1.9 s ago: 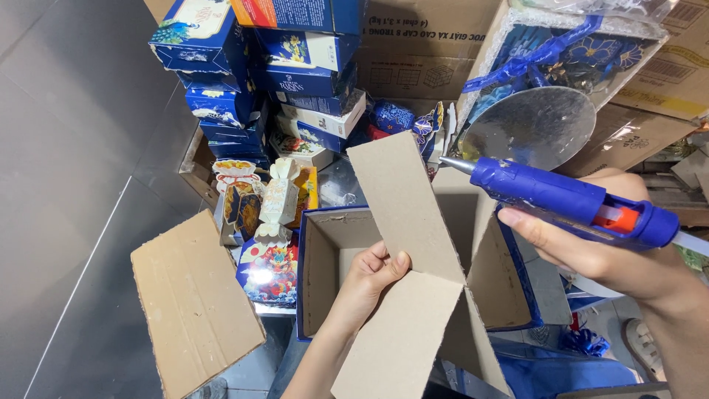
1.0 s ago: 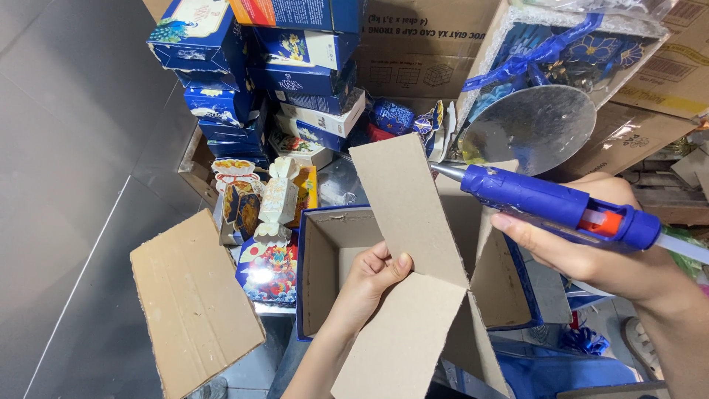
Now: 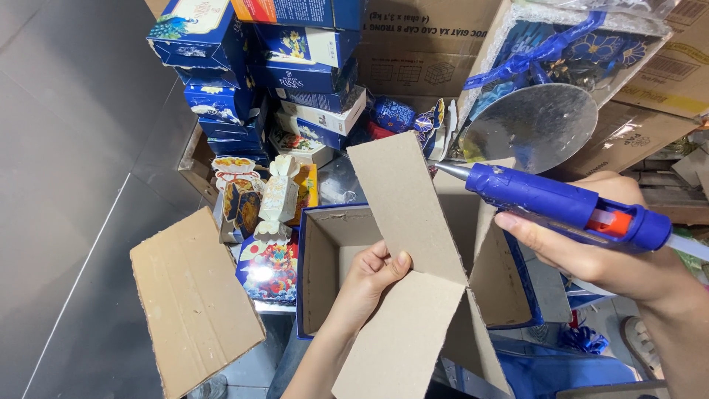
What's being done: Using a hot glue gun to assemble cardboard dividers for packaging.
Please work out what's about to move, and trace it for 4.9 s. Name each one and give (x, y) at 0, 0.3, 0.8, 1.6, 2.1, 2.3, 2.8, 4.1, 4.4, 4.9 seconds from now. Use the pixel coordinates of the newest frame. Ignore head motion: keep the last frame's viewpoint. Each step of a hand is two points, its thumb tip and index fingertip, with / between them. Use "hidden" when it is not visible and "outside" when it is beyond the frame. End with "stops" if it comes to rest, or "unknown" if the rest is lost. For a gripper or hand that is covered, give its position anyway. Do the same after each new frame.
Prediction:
blue hot glue gun: (561, 205) (556, 208) (550, 210) (552, 209) (552, 210) (552, 210) (555, 212) (553, 214) (550, 215) (547, 215)
right hand: (505, 227)/(522, 244) (503, 230)/(501, 224) (498, 234)/(493, 229) (502, 234)/(500, 226) (503, 234)/(510, 239) (501, 231)/(534, 255) (506, 233)/(501, 225) (500, 235)/(534, 256) (499, 235)/(517, 252) (497, 237)/(510, 248)

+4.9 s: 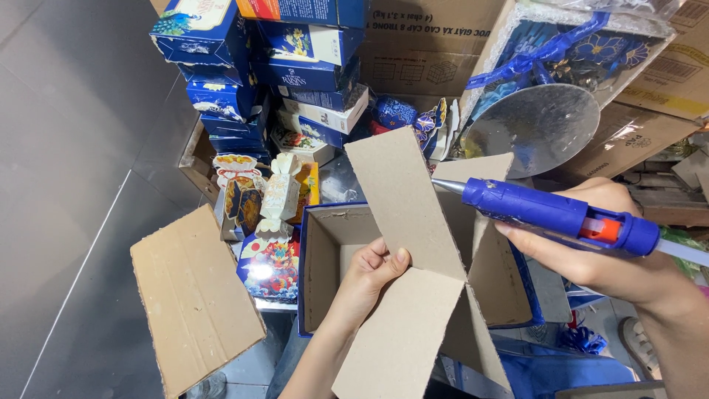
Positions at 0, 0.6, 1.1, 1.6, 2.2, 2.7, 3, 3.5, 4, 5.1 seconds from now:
blue hot glue gun: (552, 214) (554, 213) (550, 215) (550, 215) (544, 218) (547, 218) (542, 219) (538, 220) stops
right hand: (501, 236)/(514, 247) (506, 235)/(500, 222) (504, 240)/(497, 226) (504, 238)/(502, 234) (499, 242)/(496, 236) (502, 240)/(508, 248) (498, 242)/(495, 240) (495, 241)/(515, 261) (499, 243)/(491, 232) (493, 243)/(503, 253)

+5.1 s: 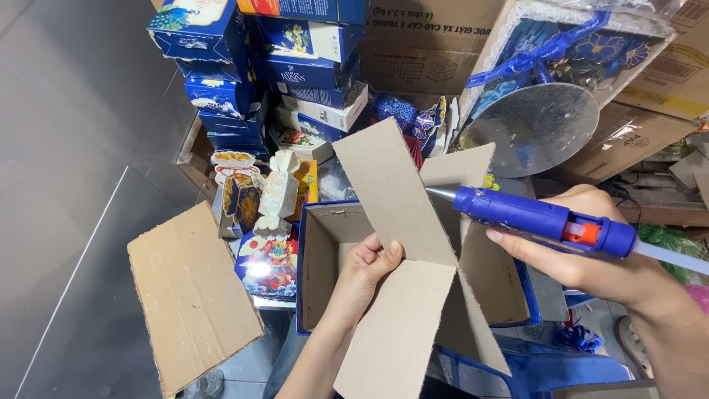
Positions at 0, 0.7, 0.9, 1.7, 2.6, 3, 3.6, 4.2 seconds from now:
crossed cardboard divider: (430, 264) (429, 263) (428, 262) (429, 264) (385, 203) (395, 228) (397, 241) (401, 244)
blue hot glue gun: (536, 219) (543, 219) (538, 221) (533, 223) (607, 328) (482, 322) (512, 299) (507, 302)
left hand: (399, 246)/(410, 233) (398, 245)/(409, 234) (397, 244)/(407, 233) (398, 247)/(409, 233) (362, 230)/(356, 208) (370, 237)/(386, 233) (364, 251)/(391, 254) (366, 255)/(393, 251)
right hand: (493, 242)/(503, 252) (497, 240)/(517, 256) (494, 240)/(525, 261) (489, 244)/(510, 261) (635, 314)/(601, 314) (435, 322)/(431, 315) (473, 305)/(469, 329) (462, 305)/(464, 308)

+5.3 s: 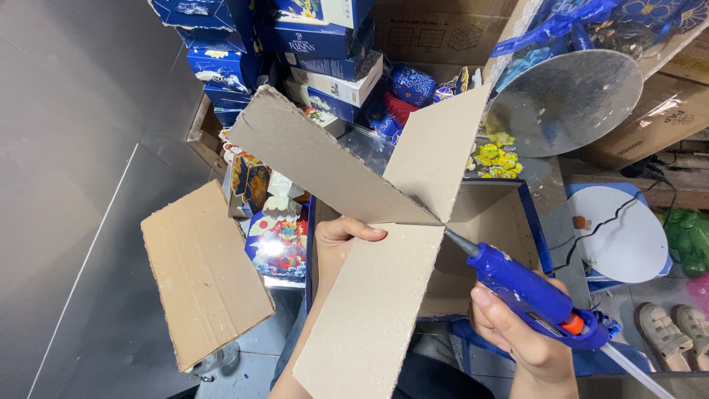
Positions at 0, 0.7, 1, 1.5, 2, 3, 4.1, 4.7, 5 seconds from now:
crossed cardboard divider: (417, 228) (413, 223) (412, 223) (411, 222) (407, 220) (409, 218) (401, 207) stops
blue hot glue gun: (531, 296) (532, 297) (526, 299) (522, 299) (519, 300) (522, 305) (514, 323) (507, 326) (507, 326)
left hand: (377, 241)/(390, 224) (379, 239)/(377, 225) (375, 234)/(395, 225) (374, 241)/(378, 226) (369, 233)/(388, 227) (375, 232)/(373, 223) (373, 230)/(367, 213) (370, 230)/(367, 217) (368, 230)/(368, 219)
right hand: (476, 296)/(477, 284) (476, 294)/(483, 303) (470, 293)/(500, 324) (466, 298)/(495, 313) (463, 301)/(499, 315) (468, 313)/(506, 300) (469, 327)/(474, 314) (455, 322)/(450, 326) (453, 323)/(450, 323)

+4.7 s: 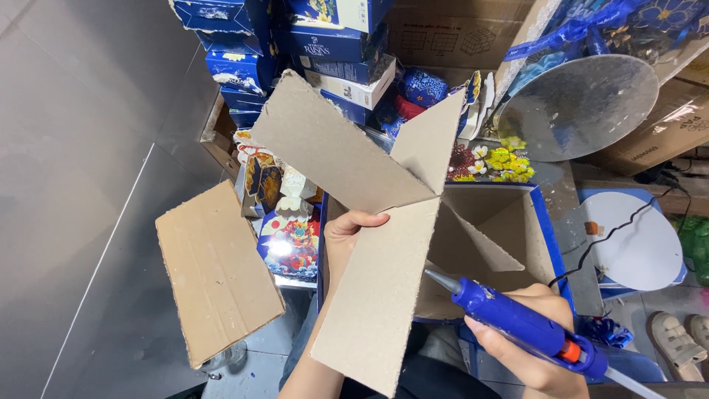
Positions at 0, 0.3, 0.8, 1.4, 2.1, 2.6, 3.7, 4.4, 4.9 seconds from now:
blue hot glue gun: (523, 326) (522, 326) (525, 324) (524, 322) (519, 318) (524, 314) stops
right hand: (469, 321)/(465, 326) (468, 322)/(464, 322) (477, 324)/(480, 319) (470, 318)/(470, 325) (466, 313)/(490, 341) (470, 308)/(490, 339) (479, 316)/(510, 293) (474, 316)/(496, 298) (475, 314)/(516, 298)

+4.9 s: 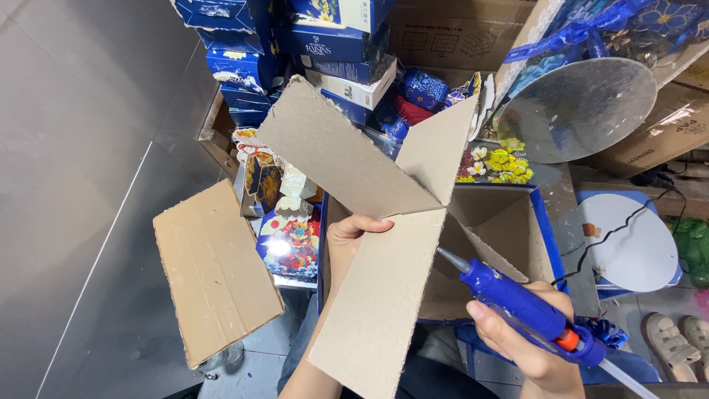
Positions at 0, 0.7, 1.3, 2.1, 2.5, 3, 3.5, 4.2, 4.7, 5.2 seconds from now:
crossed cardboard divider: (419, 215) (422, 216) (425, 217) (428, 222) stops
right hand: (478, 315)/(518, 299) (477, 311)/(513, 304) (471, 303)/(518, 343) (477, 299)/(515, 336) (476, 303)/(504, 330) (476, 303)/(497, 328) (476, 304)/(506, 328) (475, 302)/(494, 320) stops

